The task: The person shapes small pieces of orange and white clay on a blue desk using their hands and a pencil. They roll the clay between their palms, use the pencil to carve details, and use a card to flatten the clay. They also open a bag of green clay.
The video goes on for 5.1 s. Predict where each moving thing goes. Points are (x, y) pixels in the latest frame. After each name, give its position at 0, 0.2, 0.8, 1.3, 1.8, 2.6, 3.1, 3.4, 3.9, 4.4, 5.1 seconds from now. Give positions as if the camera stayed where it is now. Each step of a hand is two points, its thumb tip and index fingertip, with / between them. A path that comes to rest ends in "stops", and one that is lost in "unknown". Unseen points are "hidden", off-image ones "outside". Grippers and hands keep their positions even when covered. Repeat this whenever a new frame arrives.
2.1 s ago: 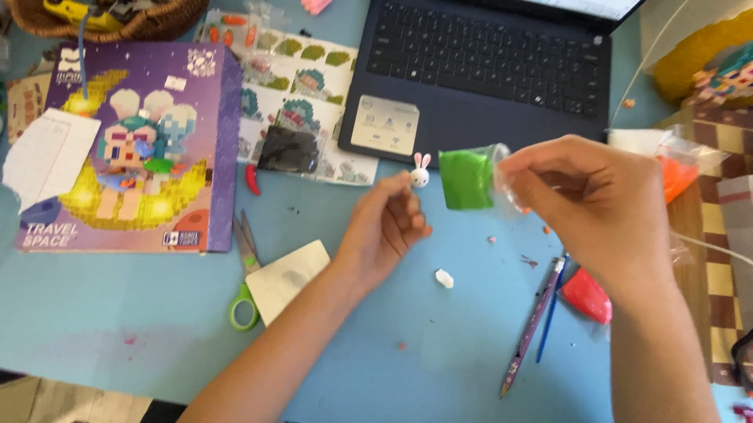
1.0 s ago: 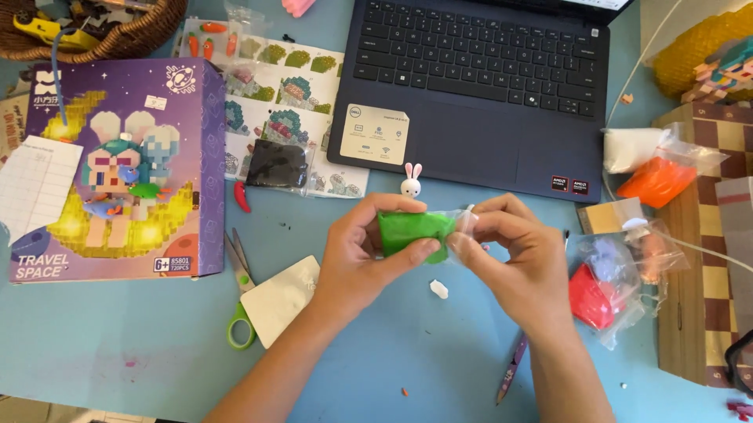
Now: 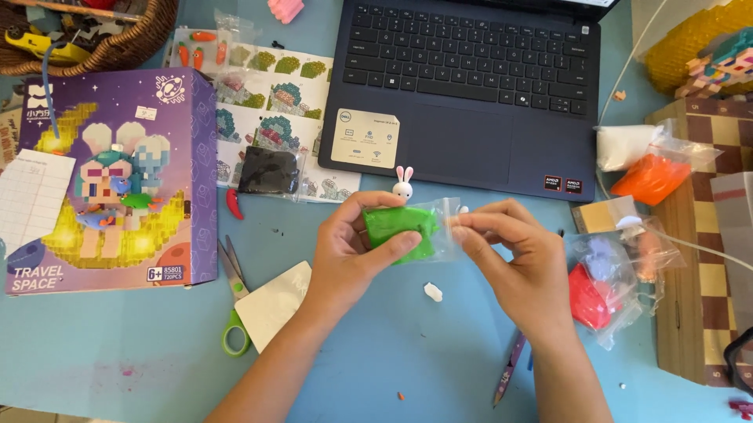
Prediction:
bag of green clay: (407, 231) (412, 236) (400, 252) (400, 250) (411, 254) (440, 252) (464, 220) (462, 199) (472, 190) (461, 177) (458, 172)
left hand: (414, 238)/(402, 209) (421, 245)/(408, 216) (397, 250)/(409, 203) (412, 232)/(419, 226) (420, 259)/(418, 236) (440, 260)/(444, 237) (457, 220)/(466, 204) (460, 201)/(467, 183) (502, 193)/(507, 178) (482, 186)/(495, 145) (481, 182)/(486, 149)
right hand: (458, 232)/(450, 224) (446, 243)/(447, 231) (491, 221)/(465, 222) (463, 235)/(457, 227) (491, 235)/(486, 242) (465, 243)/(465, 248) (489, 214)/(485, 210) (494, 191)/(481, 194) (493, 191)/(483, 185) (494, 173)/(490, 176) (529, 160)/(508, 168)

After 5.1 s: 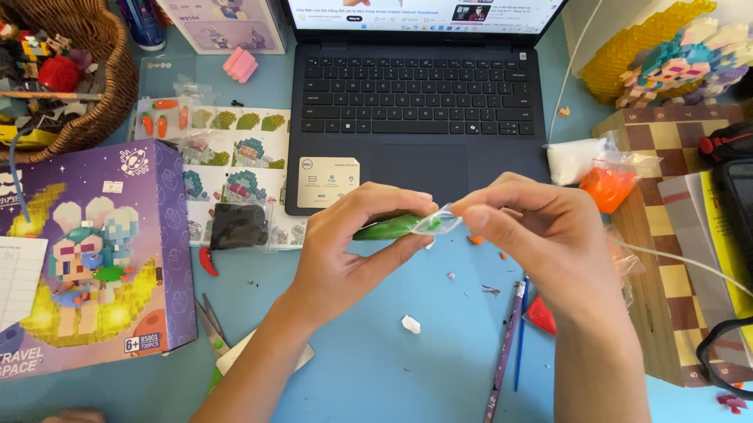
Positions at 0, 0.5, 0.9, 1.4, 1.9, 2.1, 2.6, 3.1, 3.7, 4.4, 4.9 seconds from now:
bag of green clay: (406, 226) (404, 227) (406, 246) (400, 254) (396, 250) (395, 250) (398, 251) (390, 269) (392, 259) (387, 248) (392, 255)
left hand: (427, 235)/(424, 207) (427, 237)/(425, 197) (434, 266)/(422, 205) (431, 267)/(412, 205) (422, 254)/(405, 201) (420, 257)/(400, 203) (423, 257)/(407, 207) (414, 231)/(415, 224) (414, 227)/(407, 218) (399, 209)/(393, 201) (412, 221)/(404, 211)
right hand: (471, 207)/(455, 214) (467, 207)/(463, 216) (446, 246)/(445, 258) (441, 247)/(434, 240) (448, 228)/(446, 237) (455, 218)/(449, 232) (452, 228)/(445, 235) (433, 252)/(425, 248) (431, 253)/(421, 252) (432, 235)/(431, 240) (428, 248)/(429, 252)

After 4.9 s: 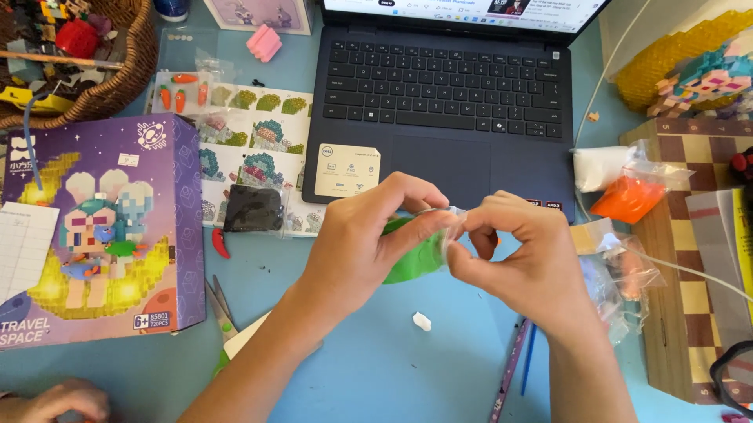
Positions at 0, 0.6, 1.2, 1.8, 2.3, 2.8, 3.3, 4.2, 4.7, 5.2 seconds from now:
bag of green clay: (419, 251) (412, 242) (415, 238) (416, 243) (414, 244) (430, 233) (460, 255) (470, 263) (522, 294) (711, 322)
tiny pinch of green clay: hidden (476, 214) (506, 222) (546, 241) hidden hidden hidden hidden hidden hidden
left hand: (445, 218)/(437, 207) (424, 198)/(419, 191) (426, 196)/(424, 188) (428, 200)/(425, 192) (425, 202)/(423, 193) (447, 211)/(452, 199) (477, 239)/(475, 216) (495, 256)/(488, 255) (567, 291)/(563, 294) outside
right hand: (454, 247)/(456, 251) (500, 215)/(476, 221) (501, 233)/(503, 233) (549, 245)/(539, 251) (552, 223)/(539, 227) (519, 242)/(529, 241) (507, 254)/(522, 256) (507, 267)/(529, 278) (577, 303)/(608, 317) outside

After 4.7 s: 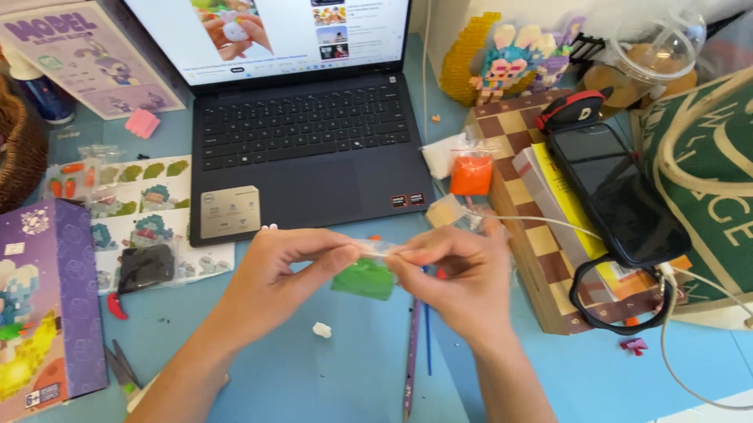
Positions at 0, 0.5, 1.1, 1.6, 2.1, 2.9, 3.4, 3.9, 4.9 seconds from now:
bag of green clay: (365, 274) (512, 252) (506, 149) (466, 184) stops
left hand: (356, 253)/(370, 259) (536, 217)/(537, 225) (514, 128)/(501, 141) (355, 225)/(364, 188) (263, 290)/(276, 269) (273, 306)/(286, 295) (282, 313)/(292, 302) (277, 325)/(282, 315) outside
right hand: (389, 264)/(409, 268) (560, 241)/(585, 258) (537, 287)/(539, 286) (421, 261)/(415, 299) (341, 260)/(332, 261) (365, 272)/(361, 273) (369, 266)/(372, 268) (384, 258)/(385, 277) (377, 285)/(375, 287)

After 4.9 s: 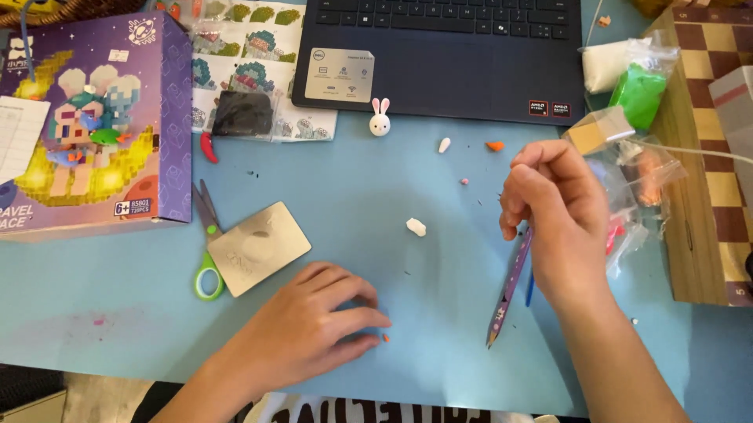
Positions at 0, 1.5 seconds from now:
left hand: (376, 333)/(382, 326) (422, 251)/(427, 237)

